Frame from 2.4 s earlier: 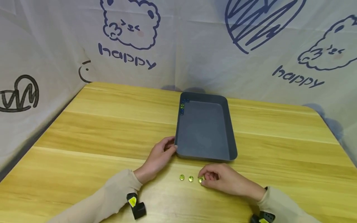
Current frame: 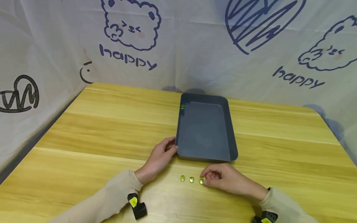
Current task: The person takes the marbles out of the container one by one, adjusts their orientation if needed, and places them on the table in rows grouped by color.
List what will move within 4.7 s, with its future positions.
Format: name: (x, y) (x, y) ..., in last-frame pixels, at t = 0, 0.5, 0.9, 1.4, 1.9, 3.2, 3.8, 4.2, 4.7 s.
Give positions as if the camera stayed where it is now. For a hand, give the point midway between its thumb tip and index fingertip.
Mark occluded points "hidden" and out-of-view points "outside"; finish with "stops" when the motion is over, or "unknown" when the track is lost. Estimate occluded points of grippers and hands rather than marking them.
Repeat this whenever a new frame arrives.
right hand: (199, 177) (202, 173) (204, 174) (210, 157) (205, 140) (198, 102) (188, 101) (184, 106) (184, 106)

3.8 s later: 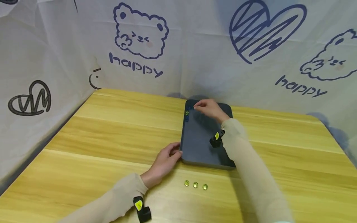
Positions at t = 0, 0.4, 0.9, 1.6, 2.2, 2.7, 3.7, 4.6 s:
yellow-green glass marble: (187, 115) (187, 115) (187, 115) (187, 115) (187, 115) (188, 114) (194, 104) (193, 103)
right hand: (193, 107) (189, 112) (188, 112) (186, 113) (186, 114) (186, 113) (191, 105) (191, 103)

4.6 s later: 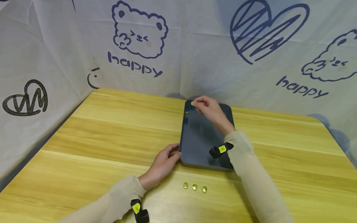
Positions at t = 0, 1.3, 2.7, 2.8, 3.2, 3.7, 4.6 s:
yellow-green glass marble: (192, 103) (198, 119) (203, 143) (205, 146) (206, 150) (203, 160) (213, 176)
right hand: (191, 104) (197, 119) (201, 141) (203, 144) (204, 148) (201, 157) (210, 171)

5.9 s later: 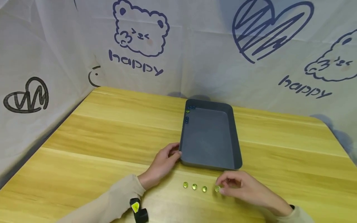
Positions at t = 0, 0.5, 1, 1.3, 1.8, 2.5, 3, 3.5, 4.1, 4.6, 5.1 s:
right hand: (215, 184) (211, 185) (212, 185) (212, 185) (212, 187) (212, 187) (212, 187) (212, 188) (212, 187) (216, 182) (222, 176)

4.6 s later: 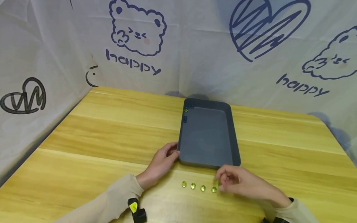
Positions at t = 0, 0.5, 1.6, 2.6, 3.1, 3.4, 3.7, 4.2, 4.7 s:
right hand: (214, 181) (220, 175) (211, 115) (188, 107) (186, 108) (186, 109) stops

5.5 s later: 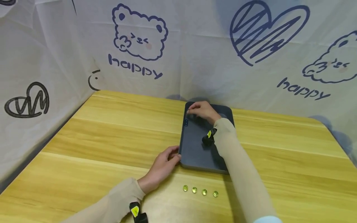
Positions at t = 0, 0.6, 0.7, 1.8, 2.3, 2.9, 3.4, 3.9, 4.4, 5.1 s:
yellow-green glass marble: (189, 111) (191, 109) (192, 109) (195, 116) (196, 120) (197, 132) (203, 138) (203, 142) (214, 151) (216, 167)
right hand: (186, 111) (189, 109) (189, 109) (193, 117) (193, 122) (195, 132) (199, 138) (200, 141) (209, 151) (212, 165)

